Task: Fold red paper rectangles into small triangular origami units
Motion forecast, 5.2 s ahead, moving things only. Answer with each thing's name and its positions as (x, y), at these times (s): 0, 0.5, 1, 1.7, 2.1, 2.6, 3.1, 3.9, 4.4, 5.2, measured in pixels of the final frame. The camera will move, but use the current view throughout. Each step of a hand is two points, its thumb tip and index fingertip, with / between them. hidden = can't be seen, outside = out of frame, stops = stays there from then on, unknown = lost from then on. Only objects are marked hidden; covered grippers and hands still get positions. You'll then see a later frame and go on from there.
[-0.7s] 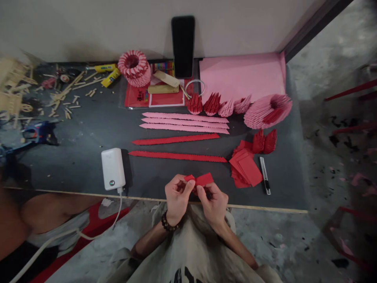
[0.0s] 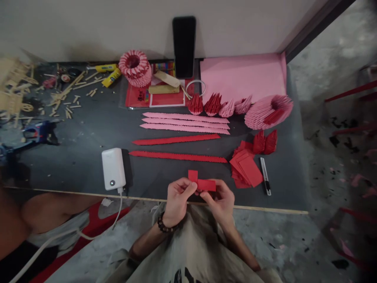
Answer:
red paper rectangle for folding: (200, 183) (203, 184) (204, 183) (197, 189) (198, 198) (197, 181) (194, 184) (195, 188) (194, 188) (195, 183)
left hand: (196, 182)/(196, 189) (202, 190)/(200, 195) (201, 188)/(199, 194) (194, 190)/(199, 189) (198, 192)/(204, 190) (195, 184)/(193, 191) (196, 184)/(199, 183) (196, 183)/(198, 188) (196, 184)/(199, 187) (200, 189)/(199, 187)
right hand: (201, 191)/(205, 183) (207, 189)/(205, 188) (206, 184)/(206, 184) (202, 188)/(201, 186) (202, 196)/(200, 198) (201, 186)/(199, 190) (199, 188)/(199, 191) (205, 193)/(198, 190) (201, 191)/(199, 188) (203, 188)/(202, 186)

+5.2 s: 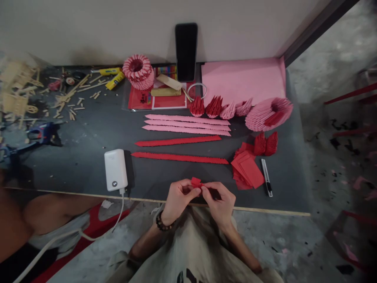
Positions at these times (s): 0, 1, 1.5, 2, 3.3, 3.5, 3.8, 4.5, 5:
red paper rectangle for folding: (197, 184) (193, 188) (200, 188) (199, 193) (199, 190) (200, 186) (201, 187) (200, 191) (203, 187)
left hand: (202, 190)/(201, 188) (201, 192)/(194, 185) (196, 185)/(198, 187) (200, 188)/(202, 189) (202, 192)/(202, 184) (198, 188)/(200, 186) (201, 190)/(199, 188) (201, 194)/(200, 189) (200, 191)/(202, 187)
right hand: (204, 189)/(203, 187) (202, 191)/(202, 195) (202, 193)/(202, 187) (207, 198)/(201, 193) (204, 186)/(204, 190) (208, 187)/(205, 181) (204, 188)/(204, 187) (207, 195)/(204, 192) (206, 190)/(205, 182)

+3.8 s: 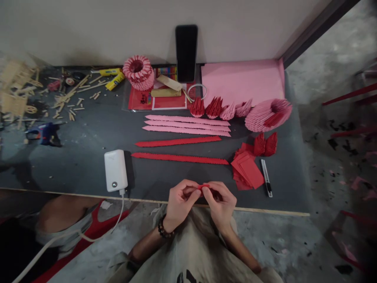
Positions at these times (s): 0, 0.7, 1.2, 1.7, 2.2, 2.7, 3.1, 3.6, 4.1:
red paper rectangle for folding: (201, 187) (201, 191) (204, 187) (200, 190) (202, 193) (205, 194) (220, 187) (222, 183) (223, 179)
long red chain of origami units: (180, 158) (180, 158) (180, 158) (180, 158) (180, 158) (180, 158) (180, 158) (178, 162) (174, 164)
left hand: (202, 190)/(199, 188) (202, 194)/(200, 189) (200, 191)/(203, 187) (197, 188)/(200, 190) (200, 191)/(200, 192) (198, 191)/(206, 193) (217, 185)/(218, 187) (217, 168)/(222, 167) (214, 177)/(220, 177)
right hand: (205, 188)/(204, 187) (208, 195)/(205, 192) (207, 190)/(206, 182) (207, 194)/(202, 190) (203, 195)/(202, 192) (208, 196)/(207, 187) (223, 191)/(220, 186) (232, 188)/(225, 185) (228, 182)/(224, 178)

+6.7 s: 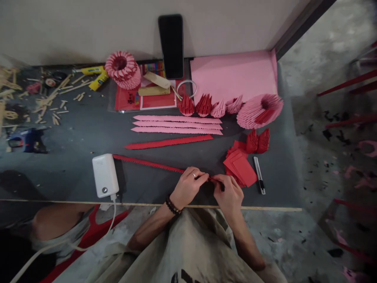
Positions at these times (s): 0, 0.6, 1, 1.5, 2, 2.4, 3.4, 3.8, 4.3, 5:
long red chain of origami units: (162, 167) (163, 165) (160, 165) (164, 165) (169, 154) (177, 143) (178, 136) stops
shorter red chain of origami units: (168, 142) (168, 142) (168, 142) (181, 142) (222, 136) (238, 139) (185, 173) (174, 174) (169, 170) (167, 171)
red paper rectangle for folding: (245, 170) (245, 170) (245, 170) (245, 170) (245, 170) (245, 170) (245, 170) (245, 170) (243, 168) (203, 196)
left hand: (205, 179)/(210, 176) (196, 177)/(203, 169) (172, 174)/(181, 165) (179, 173)/(189, 164) (171, 161)/(183, 153) (180, 150)/(188, 141) (145, 184)/(148, 174) (165, 185)/(170, 171) (187, 187)/(192, 174) (196, 200)/(201, 194)
right hand: (219, 181)/(215, 180) (226, 176)/(224, 172) (199, 158)/(192, 149) (201, 147)/(199, 141) (247, 165)/(251, 157) (263, 170)/(268, 164) (217, 181)/(212, 174) (206, 179)/(203, 167) (241, 182)/(240, 171) (210, 201)/(206, 200)

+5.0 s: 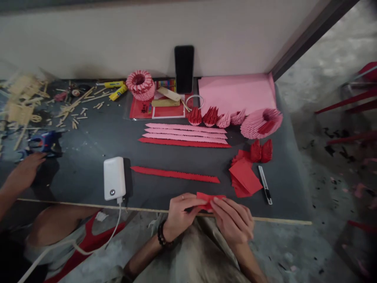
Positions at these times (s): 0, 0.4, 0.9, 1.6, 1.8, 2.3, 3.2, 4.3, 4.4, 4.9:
red paper rectangle for folding: (210, 201) (203, 195) (203, 195) (202, 196) (203, 199) (186, 195) (203, 199) (201, 195) (202, 198) (205, 200)
left hand: (203, 204)/(208, 197) (198, 200)/(197, 201) (195, 195)/(193, 197) (196, 193)/(195, 198) (194, 195)/(192, 200) (179, 197)/(176, 202) (199, 199)/(198, 203) (201, 195)/(201, 198) (199, 196)/(198, 204) (207, 204)/(202, 212)
right hand: (217, 206)/(214, 204) (213, 200)/(214, 200) (212, 196)/(218, 193) (215, 194)/(224, 188) (200, 206)/(224, 184) (239, 194)/(255, 186) (201, 204)/(200, 206) (203, 203)/(202, 203) (214, 202)/(213, 194) (210, 202)/(210, 202)

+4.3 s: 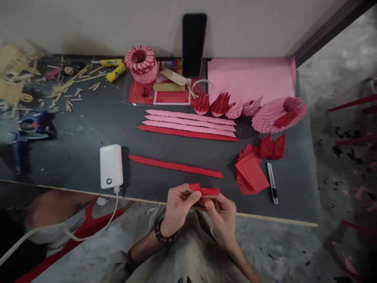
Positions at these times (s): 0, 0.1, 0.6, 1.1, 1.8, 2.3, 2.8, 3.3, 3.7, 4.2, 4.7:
red paper rectangle for folding: (203, 191) (203, 194) (207, 197) (204, 193) (201, 196) (208, 204) (204, 192) (202, 189) (199, 192) (201, 196) (198, 194)
left hand: (202, 191)/(202, 195) (201, 192)/(199, 200) (209, 201)/(202, 209) (204, 198)/(204, 202) (197, 198)/(204, 198) (202, 197)/(212, 201) (204, 195)/(195, 200) (200, 191)/(202, 187) (202, 193)/(203, 191) (201, 190)/(204, 192) (200, 189)/(200, 192)
right hand: (204, 199)/(203, 199) (216, 199)/(216, 191) (212, 199)/(211, 199) (210, 196)/(209, 194) (207, 197)/(206, 196) (211, 200)/(209, 205) (208, 198)/(207, 196) (207, 194)/(207, 192) (208, 195)/(208, 191) (211, 202)/(204, 199) (206, 200)/(204, 192)

